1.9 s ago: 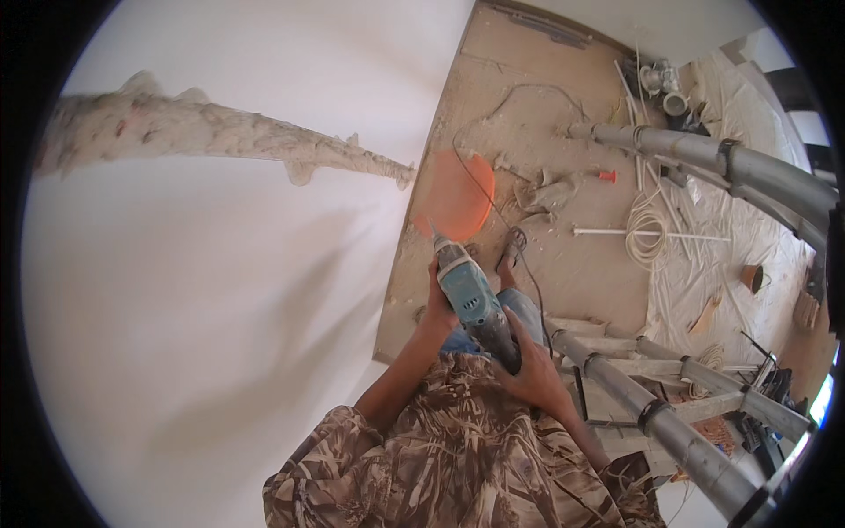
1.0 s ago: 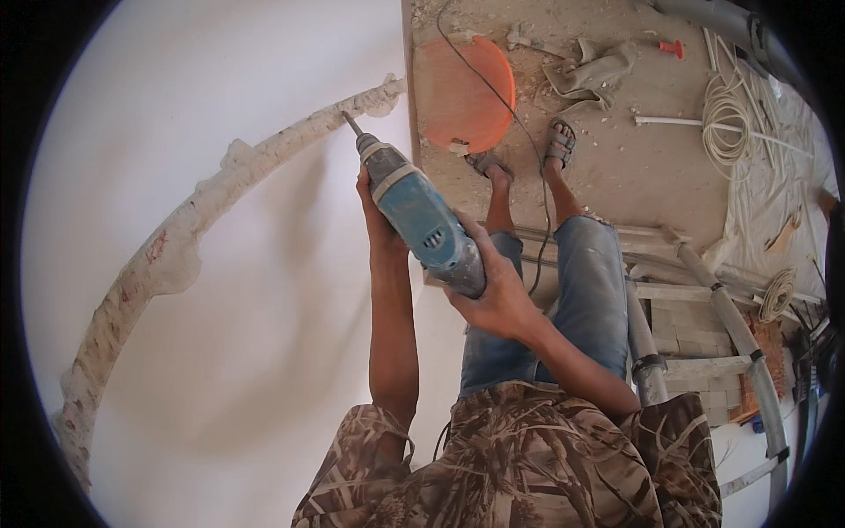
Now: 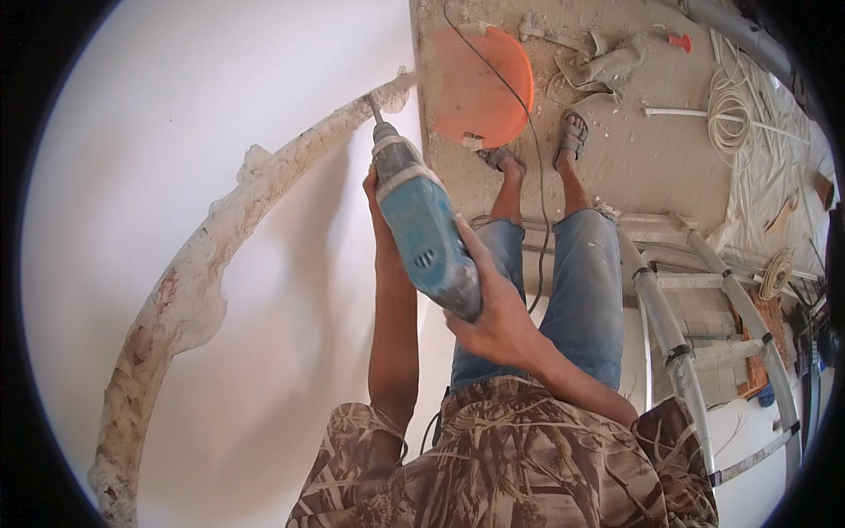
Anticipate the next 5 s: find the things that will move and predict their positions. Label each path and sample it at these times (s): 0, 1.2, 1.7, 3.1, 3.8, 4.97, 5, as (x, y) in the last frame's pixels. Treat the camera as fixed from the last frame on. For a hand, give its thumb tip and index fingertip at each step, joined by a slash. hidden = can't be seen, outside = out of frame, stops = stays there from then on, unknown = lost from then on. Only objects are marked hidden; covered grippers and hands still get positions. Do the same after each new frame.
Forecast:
teal corded rotary hammer drill: (419, 218) (496, 217) (473, 140) (435, 196) (456, 219) (379, 259) (373, 257)
left hand: (373, 162)/(417, 159) (413, 162)/(459, 150) (382, 121)/(423, 99) (378, 149)/(423, 139) (384, 171)/(431, 158) (328, 197)/(385, 177) (324, 197)/(383, 177)
right hand: (456, 305)/(468, 215) (551, 321)/(565, 223) (546, 239)/(550, 127) (493, 297)/(493, 206) (510, 316)/(509, 226) (418, 364)/(411, 264) (412, 367)/(403, 265)

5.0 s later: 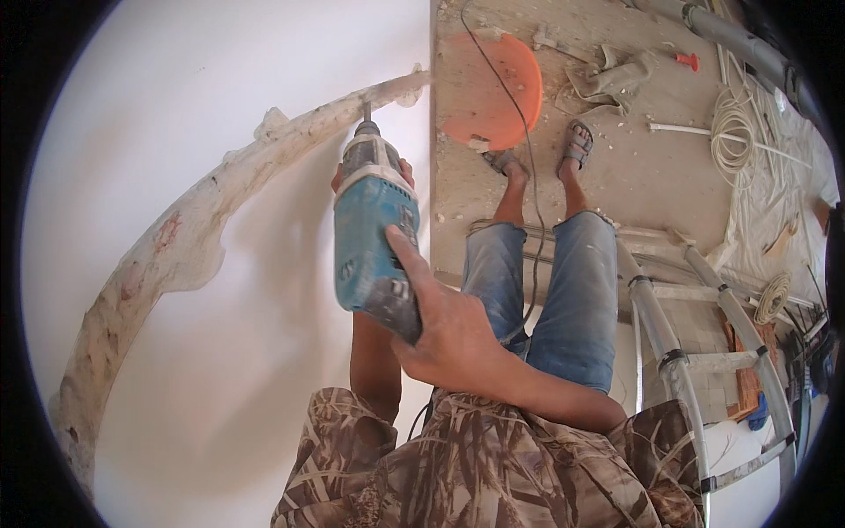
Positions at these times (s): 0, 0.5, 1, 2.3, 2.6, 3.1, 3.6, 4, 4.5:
teal corded rotary hammer drill: (375, 227) (403, 236) (422, 218) (497, 111) (432, 101) (469, 236) (438, 250) (431, 240) (473, 273)
left hand: (333, 171)/(392, 158) (351, 173)/(407, 165) (366, 168)/(415, 159) (395, 99)/(446, 76) (367, 84)/(415, 59) (398, 182)/(446, 174) (382, 188)/(427, 177) (374, 168)/(428, 157) (396, 207)/(447, 195)
right hand: (403, 336)/(403, 229) (436, 336)/(441, 238) (464, 311)/(463, 220) (589, 204)/(569, 93) (490, 156)/(468, 63) (520, 334)/(527, 248) (472, 355)/(483, 278) (470, 334)/(483, 260) (509, 379)/(533, 305)

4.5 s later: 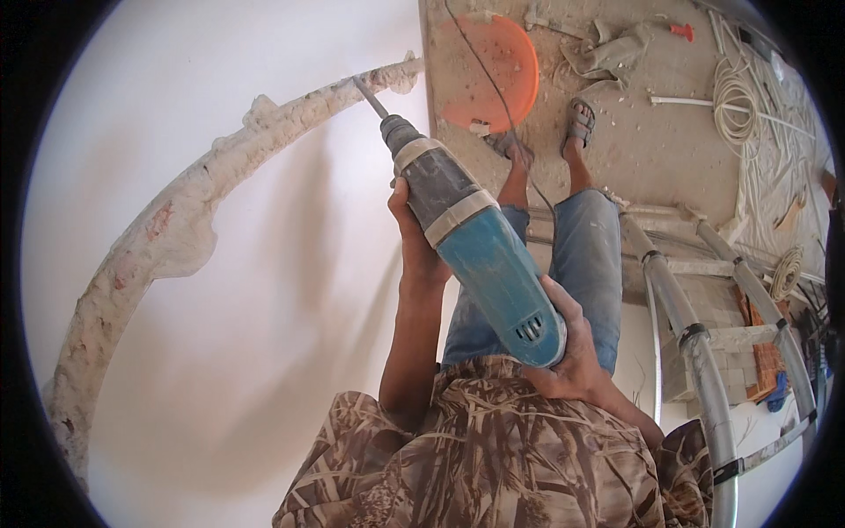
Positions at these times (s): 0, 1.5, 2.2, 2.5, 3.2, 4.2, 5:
teal corded rotary hammer drill: (475, 244) (405, 245) (454, 224) (480, 198) (532, 91) (451, 196) (373, 214)
left hand: (391, 182)/(445, 168) (331, 181)/(387, 154) (375, 163)/(434, 150) (383, 139)/(438, 121) (375, 90)/(435, 59) (360, 143)/(415, 128) (340, 149)/(391, 133)
right hand: (521, 358)/(542, 274) (474, 364)/(453, 267) (514, 335)/(519, 252) (548, 315)/(550, 214) (692, 253)/(654, 92) (508, 316)/(529, 207) (412, 342)/(399, 224)

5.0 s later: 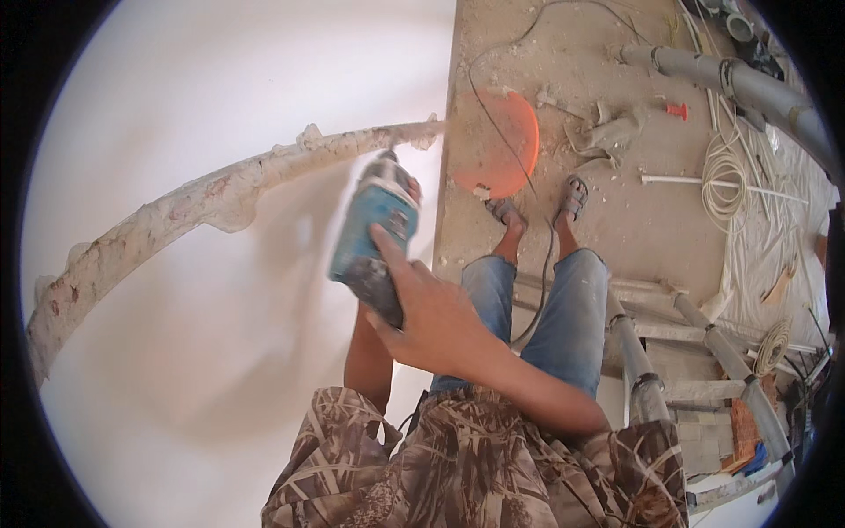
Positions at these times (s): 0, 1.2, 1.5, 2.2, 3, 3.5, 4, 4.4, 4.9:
teal corded rotary hammer drill: (375, 231) (416, 238) (440, 223) (418, 166) (443, 182) (424, 178) (439, 193) (458, 168) (413, 159)
left hand: (361, 181)/(402, 177) (383, 189)/(420, 181) (409, 184)/(442, 177) (397, 146)/(421, 140) (410, 154)/(443, 150) (408, 162)/(423, 148) (409, 168)/(439, 160) (413, 149)/(444, 139) (390, 147)/(417, 140)
right hand: (380, 319)/(390, 231) (428, 323)/(451, 246) (453, 296)/(467, 225) (429, 209)/(435, 165) (459, 233)/(466, 172) (434, 218)/(441, 167) (466, 253)/(468, 184) (486, 223)/(485, 162) (418, 200)/(425, 143)

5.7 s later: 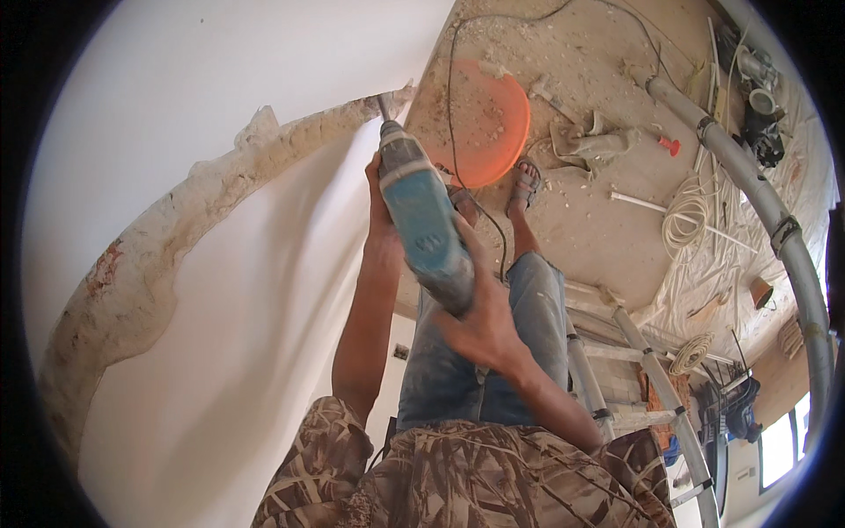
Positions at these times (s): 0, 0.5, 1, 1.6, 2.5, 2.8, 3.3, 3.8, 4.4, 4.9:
teal corded rotary hammer drill: (421, 214) (449, 254) (457, 309) (456, 347) (429, 349) (403, 340) (331, 320) (489, 355) (576, 230) (446, 220)
left hand: (371, 149)/(419, 151) (386, 183)/(440, 182) (377, 228)/(445, 218) (376, 257)/(446, 250) (341, 239)/(423, 246) (332, 231)/(406, 242) (289, 215)/(328, 203) (381, 236)/(457, 222) (383, 169)/(464, 126) (345, 173)/(407, 138)
right hand: (438, 301)/(468, 214) (477, 361)/(506, 273) (483, 417)/(521, 327) (490, 455)/(527, 373) (461, 449)/(512, 395) (438, 446)/(473, 387) (376, 453)/(363, 394) (548, 479)/(573, 427) (682, 401)/(698, 234) (551, 391)/(534, 217)

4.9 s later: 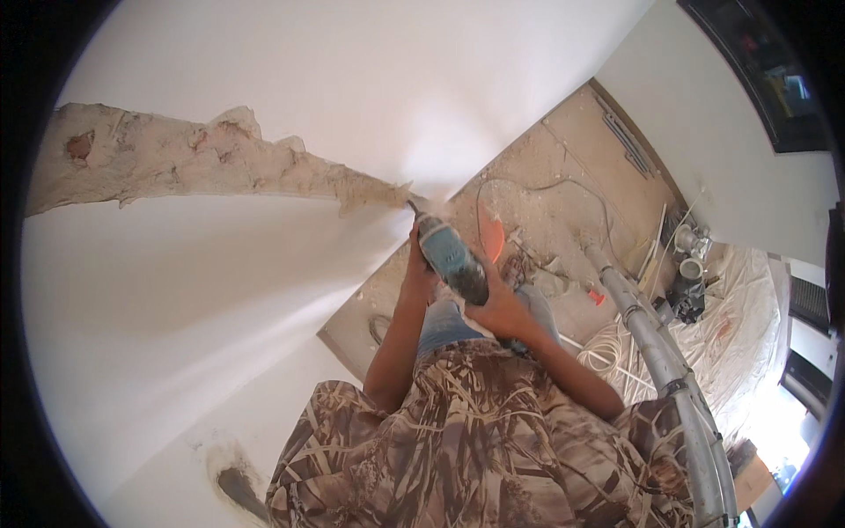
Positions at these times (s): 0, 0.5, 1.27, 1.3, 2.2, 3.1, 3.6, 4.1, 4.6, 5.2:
teal corded rotary hammer drill: (448, 252) (460, 290) (425, 304) (431, 308) (396, 300) (421, 317) (398, 305) (410, 293) (440, 309) (421, 275)
left hand: (412, 224)/(440, 223) (416, 245)/(453, 246) (395, 255)/(430, 256) (400, 258)/(436, 260) (387, 241)/(423, 255) (407, 261)/(441, 282) (384, 240)/(417, 258) (394, 232)/(425, 249) (403, 244)/(438, 259) (382, 225)/(419, 232)
right hand: (470, 311)/(477, 251) (486, 362)/(498, 294) (441, 382)/(451, 313) (447, 387)/(459, 320) (384, 380)/(408, 319) (417, 395)/(448, 339) (393, 383)/(424, 325) (404, 364)/(437, 312) (457, 384)/(487, 329) (442, 348)/(460, 278)

